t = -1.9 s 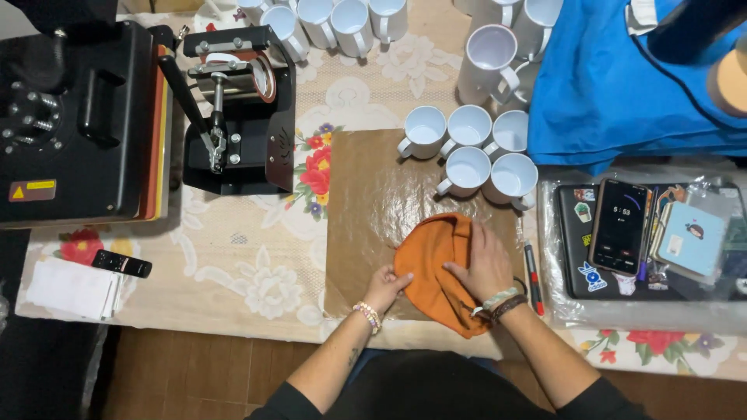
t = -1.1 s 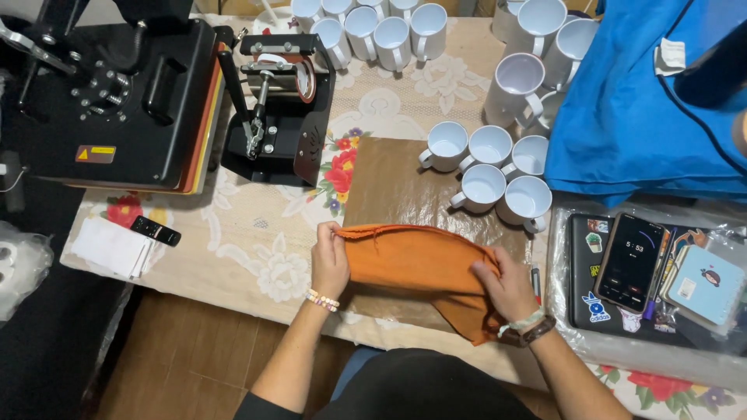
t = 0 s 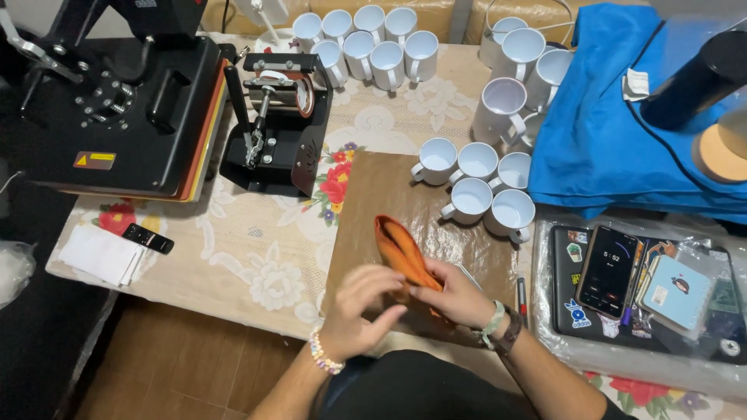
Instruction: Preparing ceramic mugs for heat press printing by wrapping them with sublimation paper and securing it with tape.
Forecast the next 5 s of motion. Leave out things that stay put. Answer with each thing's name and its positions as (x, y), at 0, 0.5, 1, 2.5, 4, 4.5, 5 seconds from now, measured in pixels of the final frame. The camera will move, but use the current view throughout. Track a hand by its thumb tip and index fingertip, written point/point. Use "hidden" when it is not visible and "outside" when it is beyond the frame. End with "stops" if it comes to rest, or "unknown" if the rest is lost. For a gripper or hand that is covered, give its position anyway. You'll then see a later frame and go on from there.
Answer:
orange cloth: (406, 259) (423, 297) (421, 290) (430, 289) outside (467, 73) (483, 17)
left hand: (409, 310)/(404, 290) (410, 309)/(386, 308) (391, 296)/(378, 287) (392, 301)/(389, 280) (369, 230)/(369, 203) stops
right hand: (411, 289)/(400, 274) (454, 290)/(442, 282) (466, 281)/(460, 275) (442, 297)/(435, 288) outside (462, 40)/(474, 33) outside

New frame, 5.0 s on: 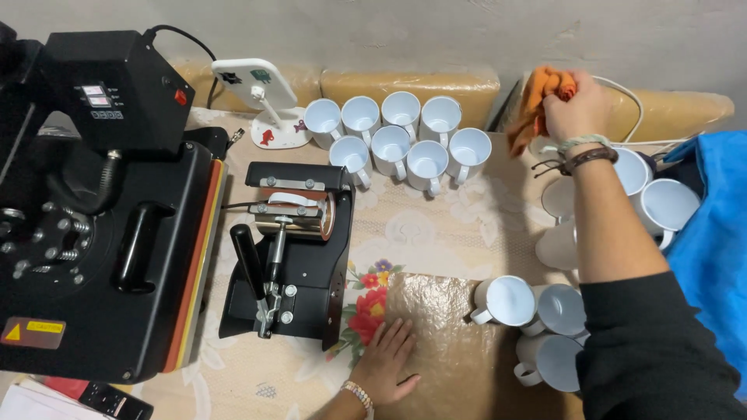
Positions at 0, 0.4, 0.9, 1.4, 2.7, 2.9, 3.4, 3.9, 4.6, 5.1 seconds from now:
orange cloth: (536, 103) (503, 184) (485, 278) outside (451, 419) stops
white ceramic mug: (549, 147) (549, 147) (549, 147) (549, 147) (576, 135) (568, 135) (554, 88) outside outside outside
sublimation paper strip: hidden hidden (557, 151) (557, 151) (545, 141) (542, 143) (544, 90) outside outside outside
left hand: (420, 377)/(416, 337) (420, 375)/(416, 335) (423, 371)/(419, 332) (416, 368)/(419, 340) (403, 385)/(398, 353) (404, 385)/(397, 353) (404, 379)/(398, 346) outside/(378, 406) outside outside
right hand: (554, 101)/(560, 82) (520, 156)/(528, 154) (520, 310)/(529, 262) outside (542, 140)/(570, 134) (567, 138)/(561, 143) (563, 93)/(590, 96) outside outside outside

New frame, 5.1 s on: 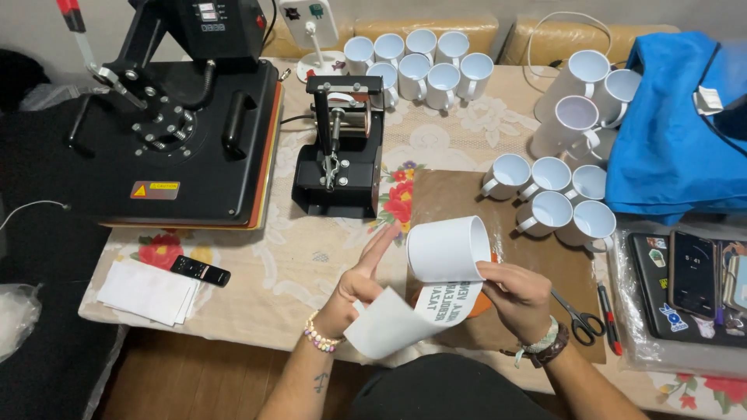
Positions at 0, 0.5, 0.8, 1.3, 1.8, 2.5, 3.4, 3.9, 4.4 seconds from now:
orange cloth: (481, 299) (481, 299) (481, 299) (481, 299) (481, 299) (481, 299) (463, 283) (478, 293) (484, 335)
white ceramic mug: (449, 250) (440, 231) (425, 248) (405, 227) (365, 207) (363, 203) (349, 249) (480, 293) (481, 298)
sublimation paper strip: (409, 317) (400, 265) (398, 255) (396, 258) (365, 274) (377, 273) (435, 211) stops
left hand: (400, 306)/(404, 293) (426, 261)/(421, 213) (420, 257)/(413, 210) (415, 252)/(401, 203) (401, 254)/(378, 198) (377, 240)/(372, 202) (336, 250)/(408, 242) (400, 279)/(454, 256) (444, 293)/(429, 261)
right hand: (475, 275)/(472, 278) (458, 250)/(460, 225) (528, 226)/(522, 215) (447, 271)/(454, 260) (426, 264)/(427, 265) (436, 272)/(440, 280) (496, 265)/(507, 257) (463, 321)/(469, 317) (480, 311)/(473, 297)

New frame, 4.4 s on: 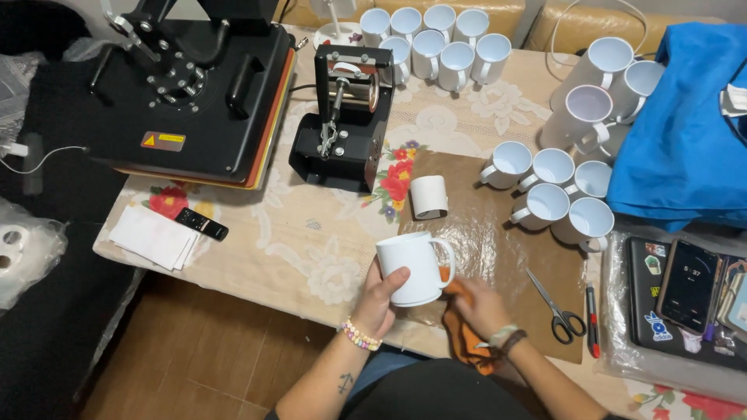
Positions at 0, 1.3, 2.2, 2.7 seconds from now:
orange cloth: (465, 327) (471, 297) (376, 328) (414, 324)
white ceramic mug: (410, 268) (367, 236) (363, 301) (339, 297)
left hand: (409, 273)/(406, 242) (335, 213)/(407, 204) (339, 287)/(413, 258) (305, 325)/(360, 271)
right hand: (460, 301)/(456, 287) (510, 282)/(504, 266) (372, 344)/(372, 314) (430, 368)/(410, 316)

